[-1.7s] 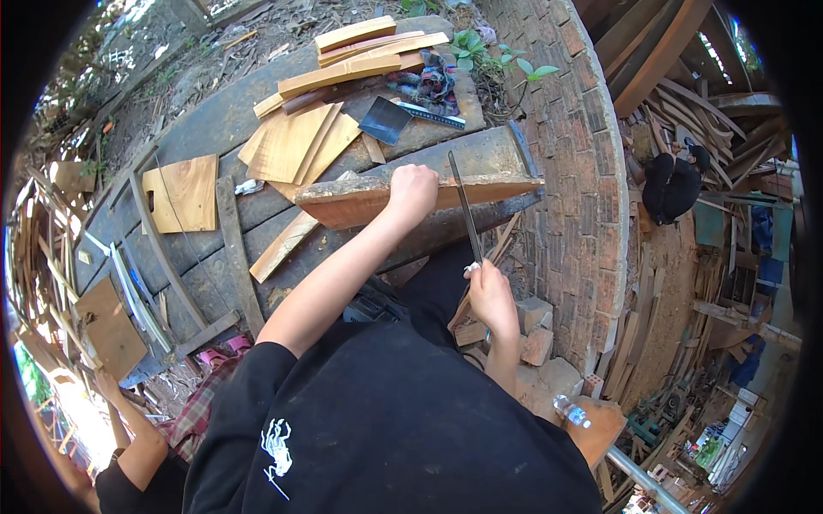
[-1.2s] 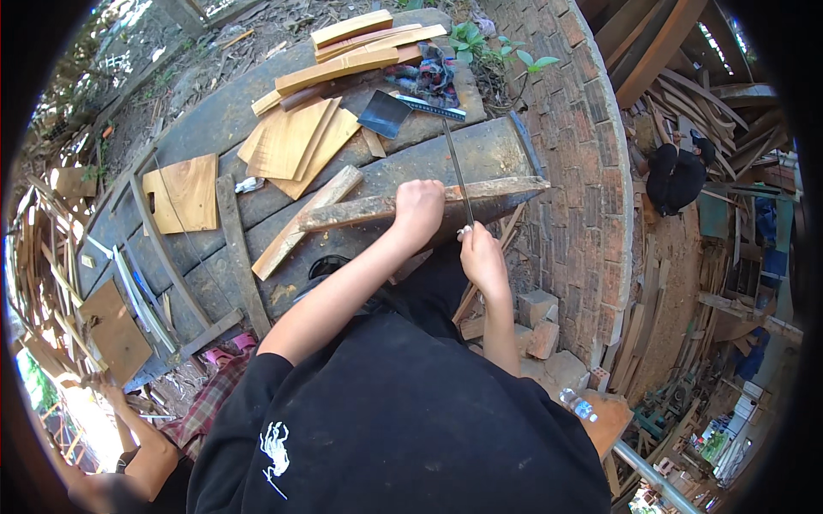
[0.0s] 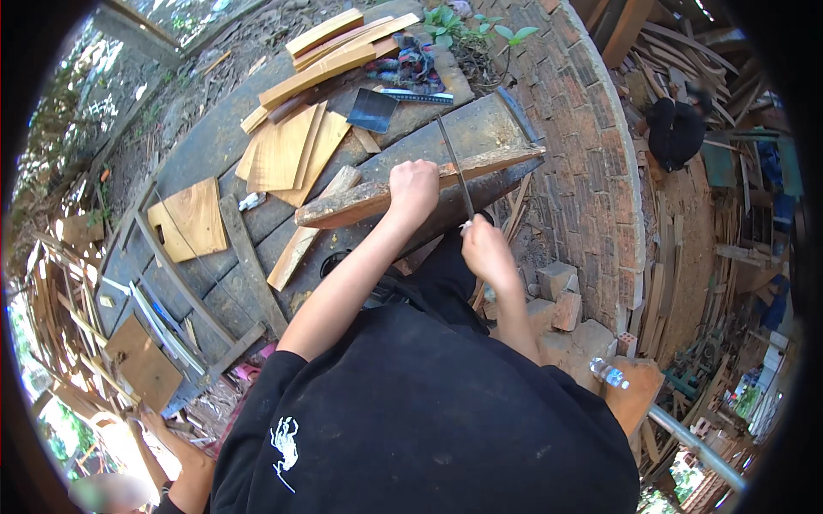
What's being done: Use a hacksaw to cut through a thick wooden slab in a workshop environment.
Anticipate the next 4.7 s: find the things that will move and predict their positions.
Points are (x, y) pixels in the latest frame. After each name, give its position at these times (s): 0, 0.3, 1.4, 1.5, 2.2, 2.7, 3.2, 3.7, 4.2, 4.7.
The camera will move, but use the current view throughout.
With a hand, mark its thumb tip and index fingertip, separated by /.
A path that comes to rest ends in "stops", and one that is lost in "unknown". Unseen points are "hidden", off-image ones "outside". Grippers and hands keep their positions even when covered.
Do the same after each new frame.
thick live-edge wooden slab: (414, 190) (427, 210) (430, 221) (427, 217) (419, 191) (412, 185) (409, 186) (417, 190) (420, 203) (418, 159)
hacksaw blade with cloth-wrapped handle: (457, 171) (468, 199) (477, 221) (487, 237) (465, 186) (469, 196) (469, 205) (467, 196) (460, 188) (449, 179)
left hand: (424, 185)/(424, 183) (436, 207)/(434, 207) (435, 213)/(433, 213) (436, 209)/(434, 209) (428, 185)/(428, 185) (422, 180)/(423, 179) (421, 178)/(421, 177) (426, 187)/(425, 186) (428, 199)/(426, 198) (402, 145)/(403, 142)
right hand: (473, 230)/(477, 236) (485, 255)/(491, 262) (496, 271)/(502, 278) (508, 289)/(513, 296) (483, 242)/(489, 250) (483, 252)/(486, 259) (483, 262)/(480, 261) (483, 252)/(482, 255) (476, 243)/(476, 247) (461, 233)/(461, 234)

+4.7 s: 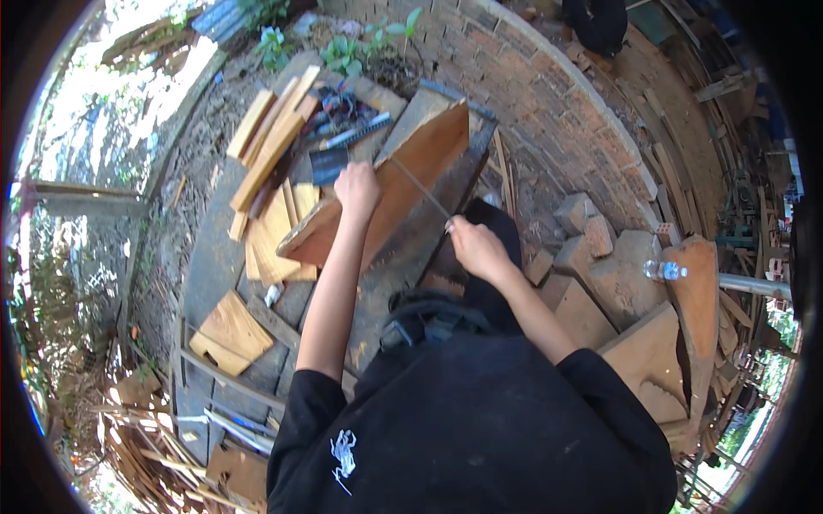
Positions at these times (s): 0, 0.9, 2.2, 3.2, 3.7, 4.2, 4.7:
hacksaw blade with cloth-wrapped handle: (422, 190) (385, 180) (388, 192) (381, 175) (388, 187) (397, 189) (399, 194)
left hand: (370, 183)/(369, 180) (341, 182)/(320, 179) (340, 188)/(318, 183) (346, 183)/(325, 179) (348, 181)/(325, 178) unknown
right hand: (456, 230)/(458, 230) (406, 196)/(417, 199) (415, 210)/(422, 210) (413, 195)/(421, 197) (428, 210)/(435, 211) (433, 214)/(440, 216) (436, 218)/(442, 219)

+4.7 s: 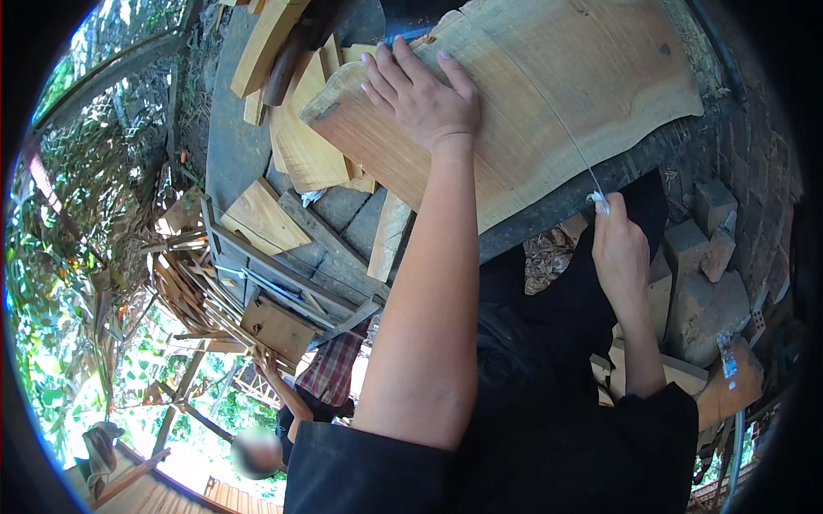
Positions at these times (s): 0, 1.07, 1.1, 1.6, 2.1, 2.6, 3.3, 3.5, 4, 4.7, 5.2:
thick live-edge wooden slab: (512, 93) (511, 92) (514, 93) (507, 88) (506, 92) (506, 97) (518, 93) (536, 98) (527, 103) (530, 108) (521, 106)
hacksaw blade with cloth-wrapped handle: (553, 112) (549, 97) (554, 99) (542, 83) (529, 78) (507, 64) (559, 104) (511, 37) (535, 105) (535, 79) (540, 86)
left hand: (447, 57)/(398, 41) (448, 57)/(400, 42) (451, 57)/(403, 42) (451, 57)/(403, 41) (449, 57)/(401, 42) (453, 57)/(404, 40) (449, 54)/(399, 38) (461, 50)/(413, 33) (452, 50)/(404, 35) (453, 51)/(406, 35) unknown
right hand: (597, 202)/(606, 206) (594, 193)/(603, 198) (599, 198)/(607, 204) (585, 178)/(595, 181) (575, 163)/(584, 168) (562, 130)/(573, 139) (596, 204)/(603, 203) (551, 102)/(558, 107) (570, 172)/(581, 175) (577, 150)/(588, 151) (589, 162)/(597, 163)

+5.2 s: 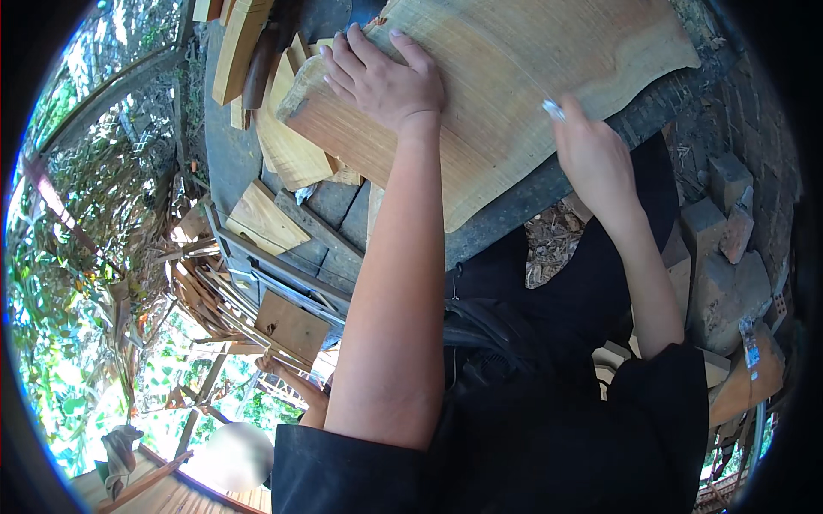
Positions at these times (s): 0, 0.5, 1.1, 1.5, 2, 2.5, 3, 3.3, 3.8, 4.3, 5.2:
thick live-edge wooden slab: (482, 80) (471, 79) (476, 82) (483, 85) (474, 97) (466, 99) (459, 101) (457, 102) (454, 104) (466, 100) (481, 88)
hacksaw blade with cloth-wrapped handle: (499, 55) (526, 92) (556, 103) (588, 147) (558, 121) (551, 112) (599, 151) (601, 186) (570, 148) (532, 97) (572, 138)
right hand: (566, 129)/(576, 130) (595, 189)/(605, 186) (615, 194)/(622, 187) (630, 241)/(636, 229) (615, 209)/(622, 202) (611, 203)/(617, 194) (642, 231)/(647, 228) (638, 264)/(644, 258) (622, 235)/(629, 232) (591, 173)/(598, 167) (629, 240)/(631, 213)

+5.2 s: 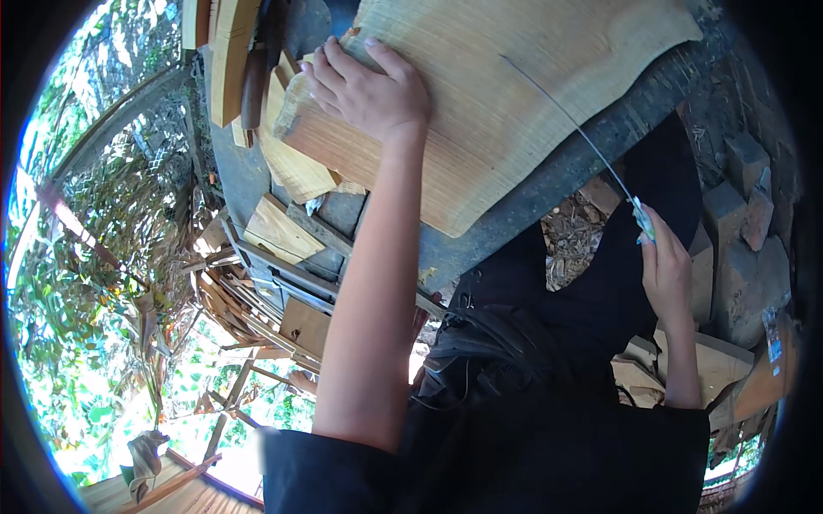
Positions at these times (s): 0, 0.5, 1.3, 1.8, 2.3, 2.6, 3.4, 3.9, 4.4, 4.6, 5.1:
thick live-edge wooden slab: (478, 85) (475, 81) (495, 70) (491, 74) (485, 67) (479, 70) (459, 68) (463, 90) (445, 90) (445, 87) (458, 85)
hacksaw blade with cloth-wrapped handle: (581, 131) (476, 50) (526, 67) (511, 73) (531, 69) (432, 15) (590, 135) (555, 107) (546, 102) (580, 136) (577, 140)
left hand: (378, 43)/(332, 43) (387, 41)/(341, 40) (390, 44)/(340, 41) (380, 42)/(332, 43) (406, 36)/(357, 34) (382, 43)/(335, 43) (386, 46)/(338, 44) (372, 41)/(329, 41) (360, 39)/(320, 41) stops
right hand: (646, 238)/(648, 209) (572, 135)/(585, 139) (585, 165)/(597, 167) (566, 170)/(576, 174) (617, 187)/(625, 184) (515, 69)/(525, 68) (639, 242)/(641, 225) (631, 197)/(635, 195) (625, 183)/(629, 174) (641, 209)/(646, 201) (645, 224)/(649, 204)

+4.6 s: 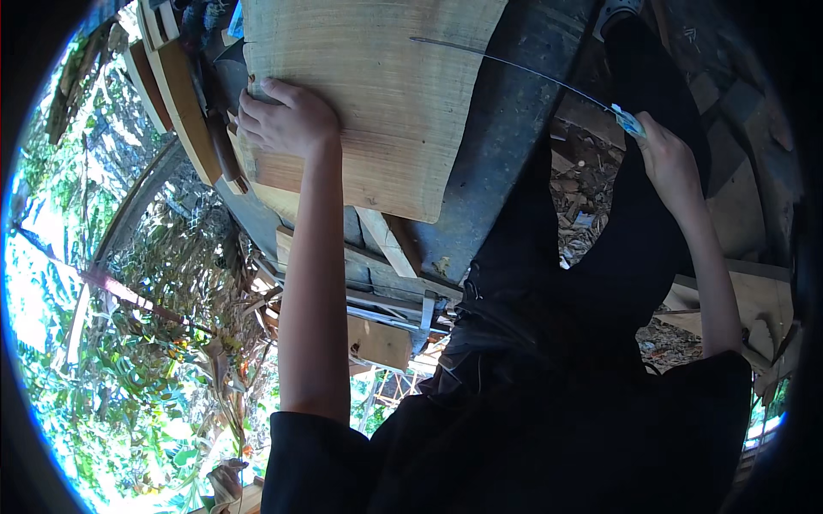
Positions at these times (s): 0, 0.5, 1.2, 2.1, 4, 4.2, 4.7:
thick live-edge wooden slab: (369, 85) (378, 77) (378, 89) (371, 98) (270, 89) (206, 36) outside
hacksaw blade with cloth-wrapped handle: (530, 72) (531, 77) (465, 31) (515, 63) hidden hidden hidden
left hand: (265, 81)/(245, 95) (266, 82)/(244, 96) (272, 81)/(248, 95) (265, 83)/(245, 99) (229, 232)/(224, 206) (202, 166)/(197, 139) (271, 74)/(256, 56)
right hand: (634, 128)/(635, 116) (646, 144)/(642, 119) (595, 94)/(590, 70) (629, 119)/(632, 105) (743, 282)/(740, 270) (751, 273)/(744, 259) (752, 271)/(741, 254)

